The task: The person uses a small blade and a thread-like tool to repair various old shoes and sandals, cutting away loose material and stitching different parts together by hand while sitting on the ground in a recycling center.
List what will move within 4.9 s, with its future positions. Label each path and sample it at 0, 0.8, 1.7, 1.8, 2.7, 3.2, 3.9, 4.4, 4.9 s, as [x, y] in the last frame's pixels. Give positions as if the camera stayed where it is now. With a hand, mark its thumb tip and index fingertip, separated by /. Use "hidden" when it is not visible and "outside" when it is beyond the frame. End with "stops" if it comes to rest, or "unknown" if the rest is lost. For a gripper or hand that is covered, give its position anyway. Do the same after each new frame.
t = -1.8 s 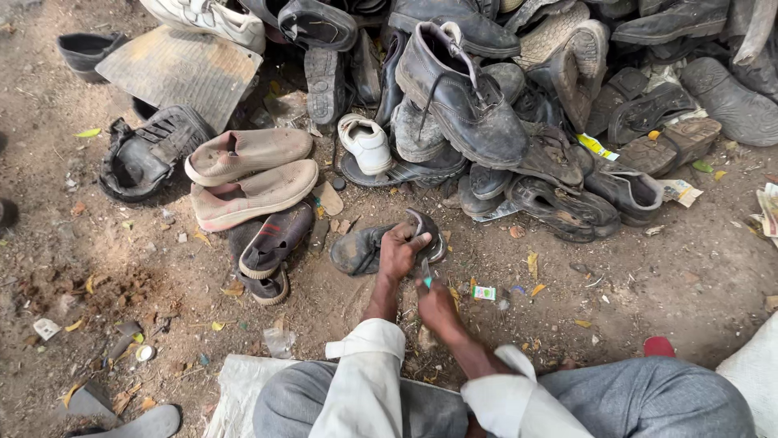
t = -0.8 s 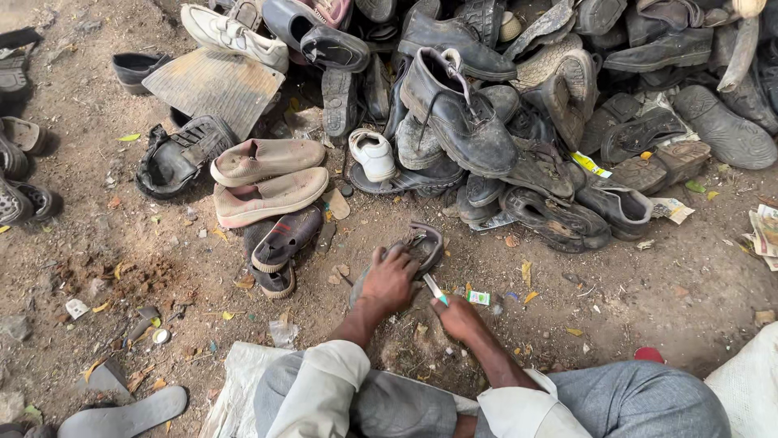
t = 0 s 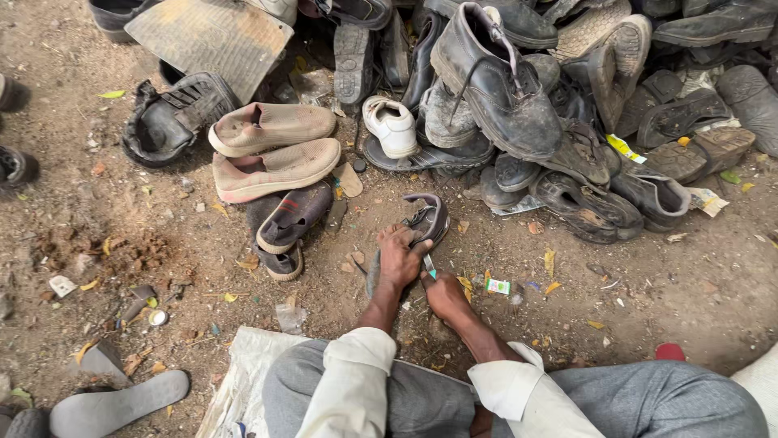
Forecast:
knife with teal handle: [432, 271] [431, 282] [439, 314] [447, 306] [439, 318] [437, 309] [445, 270] [448, 297] [444, 301]
small worn gray shoe: [407, 241] [403, 237] [385, 232] [388, 239] [401, 232] [388, 232] [370, 271] [371, 273] [377, 268]
left hand: [430, 247]/[425, 242] [425, 237]/[417, 237] [398, 216]/[395, 230] [400, 214]/[394, 228] [439, 240]/[426, 238] [427, 225]/[409, 226] [425, 256]/[414, 252] [422, 244]/[411, 246] [424, 238]/[413, 243]
right hand: [427, 278]/[430, 292] [426, 286]/[431, 304] [433, 328]/[431, 340] [441, 313]/[442, 324] [436, 326]/[440, 340] [430, 315]/[437, 329] [441, 280]/[451, 292] [445, 303]/[455, 320] [438, 315]/[445, 322]

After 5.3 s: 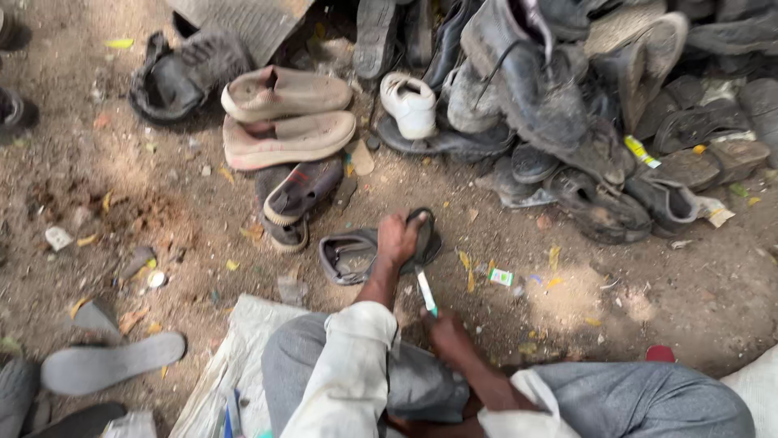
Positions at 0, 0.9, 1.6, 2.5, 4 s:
knife with teal handle: [429, 299] [465, 291] [445, 271] [426, 264] [457, 285]
small worn gray shoe: [379, 249] [399, 244] [401, 242] [397, 236] [389, 238]
left hand: [427, 212]/[419, 215] [418, 196]/[390, 198] [440, 228]/[405, 189] [441, 218]/[411, 178] [388, 205]/[374, 184]
right hand: [424, 300]/[429, 317] [468, 304]/[473, 315] [444, 276]/[448, 284] [426, 273]/[425, 260] [459, 297]/[466, 310]

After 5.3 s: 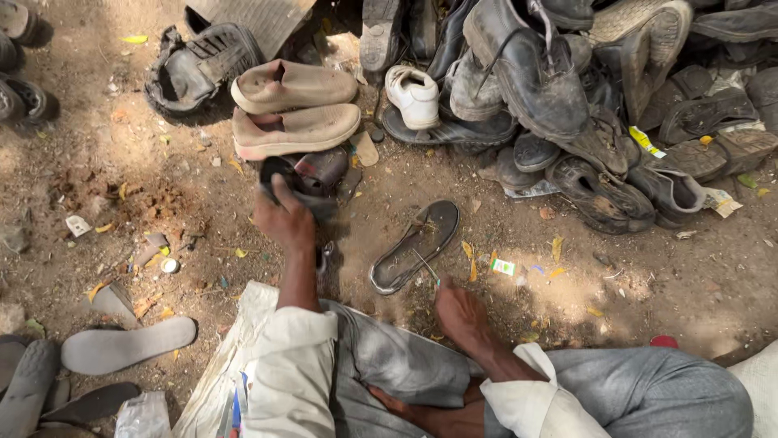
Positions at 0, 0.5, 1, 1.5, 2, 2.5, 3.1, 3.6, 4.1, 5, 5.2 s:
knife with teal handle: [433, 276] [480, 263] [476, 265] [479, 273] [485, 270] [475, 267] [480, 244] [478, 244] [482, 244] [453, 257] [443, 276]
small worn gray shoe: [295, 191] [395, 253] [401, 253] [402, 251] [407, 251] [401, 250] [193, 262] hidden hidden hidden hidden
dark shoe sole with pale rim: [415, 247] [411, 249] [415, 249] [416, 246] [421, 246] [417, 245] [409, 243] [409, 243] [366, 207] hidden hidden
dusty black lace-up shoe: [525, 67] [525, 67] [525, 67] [525, 67] [525, 67] [525, 67] [525, 67] [525, 67] [525, 67] [543, 75] [460, 173]
left hand: [281, 171]/[284, 177] [441, 242]/[430, 213] [447, 256]/[433, 210] [448, 253]/[433, 210] [453, 253]/[436, 209] [443, 245]/[431, 210] [205, 259]/[183, 217] [275, 280]/[245, 252] [353, 244]/[344, 226] [482, 88]/[487, 60] [402, 204]/[399, 188]
right hand: [442, 292]/[447, 288] [478, 272]/[485, 279] [472, 273]/[469, 284] [478, 283]/[485, 269] [479, 271]/[480, 267] [475, 272]/[466, 260] [479, 260]/[477, 239] [482, 260]/[479, 241] [486, 260]/[484, 239] [462, 271]/[456, 256] [471, 290]/[456, 277]

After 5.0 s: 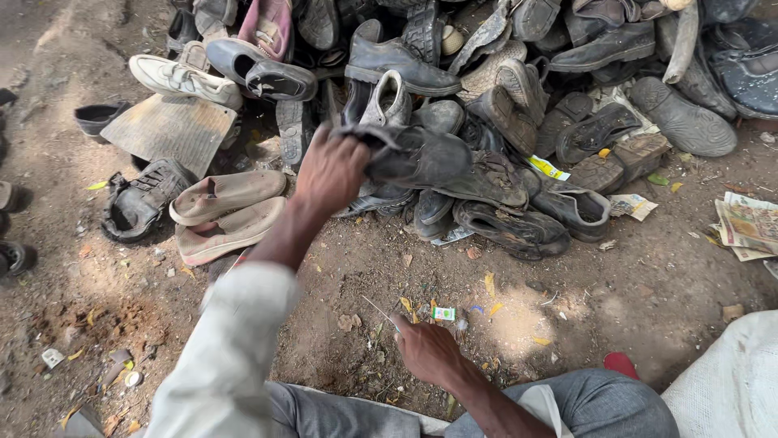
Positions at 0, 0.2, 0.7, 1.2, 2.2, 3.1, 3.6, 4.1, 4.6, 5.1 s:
knife with teal handle: [391, 322] [389, 343] [418, 331] [375, 322] [372, 318] [386, 348] [382, 340] [382, 330] [386, 347] [377, 326]
dusty black lace-up shoe: [401, 156] [353, 253] [368, 292] [358, 291] [362, 291] [371, 299] [373, 295] [370, 289] [366, 286] [371, 272]
left hand: [363, 173]/[361, 150] [317, 289]/[310, 275] [350, 322]/[351, 309] [355, 316]/[352, 319] [358, 323]/[358, 322] [362, 320]/[359, 324] [361, 316]/[358, 318] [362, 314]/[361, 320] [372, 325]/[368, 325] [370, 300]/[358, 309]
right hand: [401, 336]/[396, 320] [418, 352]/[404, 341] [428, 347]/[432, 340] [388, 334]/[393, 326] [381, 336]/[386, 329] [392, 362]/[399, 344] [391, 361]/[395, 356] [388, 352]/[391, 338] [387, 337]/[381, 358] [378, 326]/[375, 348]

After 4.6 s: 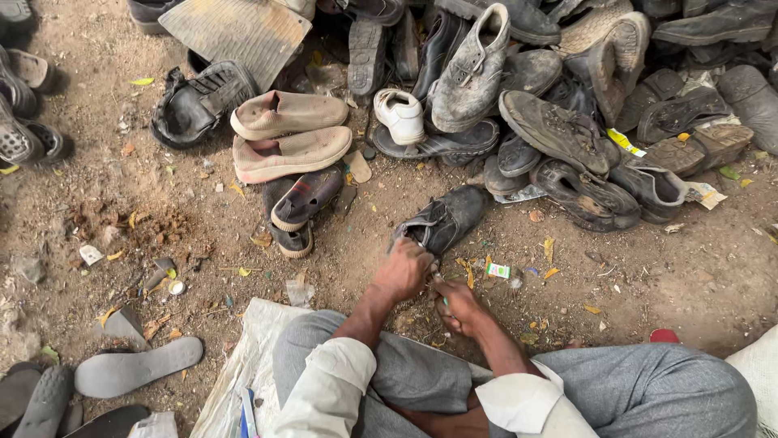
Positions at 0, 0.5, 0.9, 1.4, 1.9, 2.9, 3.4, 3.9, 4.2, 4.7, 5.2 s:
knife with teal handle: [439, 290] [434, 268] [433, 270] [447, 297] [436, 270] [426, 292] [432, 296] [447, 287] [441, 302] [441, 298] [446, 285]
dusty black lace-up shoe: [438, 226] [441, 215] [441, 218] [443, 202] [441, 203] [443, 205] [443, 207] [444, 211] [443, 205] [444, 209] [420, 219]
left hand: [433, 266]/[428, 265] [433, 242]/[418, 248] [435, 238]/[421, 247] [445, 234]/[431, 244] [446, 236]/[435, 248] [446, 227]/[441, 240] [453, 244]/[445, 248] [454, 276]/[448, 275] [458, 252]/[450, 256] [461, 257]/[452, 259] [471, 251]/[464, 256]
right hand: [441, 281]/[433, 299] [435, 268]/[429, 289] [429, 275]/[422, 287] [450, 310]/[447, 317] [432, 274]/[427, 278] [418, 298]/[413, 307] [426, 298]/[424, 315] [444, 286]/[440, 295] [438, 306]/[433, 314] [432, 297]/[428, 309] [441, 279]/[437, 287]

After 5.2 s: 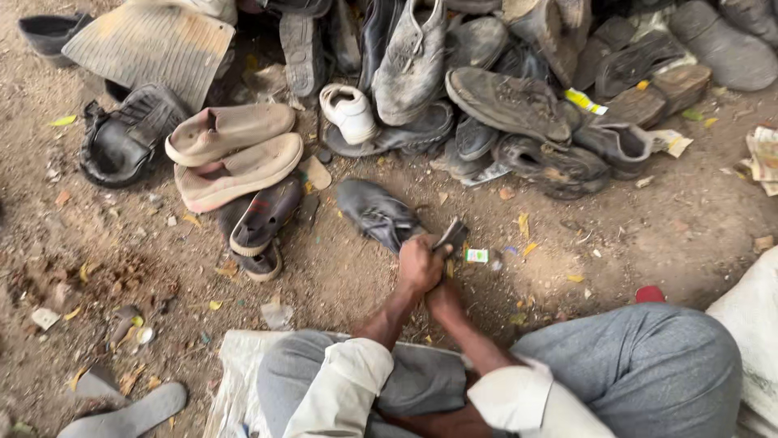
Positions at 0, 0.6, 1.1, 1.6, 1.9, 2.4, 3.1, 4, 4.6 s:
knife with teal handle: [429, 281] [434, 263] [429, 258] [421, 256] [419, 264] [431, 256] [424, 275] [419, 301] [420, 303]
dusty black lace-up shoe: [390, 221] [375, 228] [373, 223] [372, 220] [371, 226] [386, 247] [388, 244] [388, 250] [386, 240]
left hand: [445, 245]/[440, 251] [425, 253]/[419, 244] [426, 241]/[422, 239] [420, 222]/[414, 224] [408, 204]/[409, 204] [420, 251]/[408, 240] [411, 237]/[404, 234] [410, 238]/[397, 241] [400, 224]/[396, 229]
right hand: [422, 277]/[421, 284] [431, 267]/[432, 279] [427, 267]/[430, 276] [411, 261]/[416, 269] [418, 270]/[419, 284] [425, 260]/[431, 265] [415, 282]/[421, 292] [413, 298]/[412, 298] [418, 319]/[424, 331]

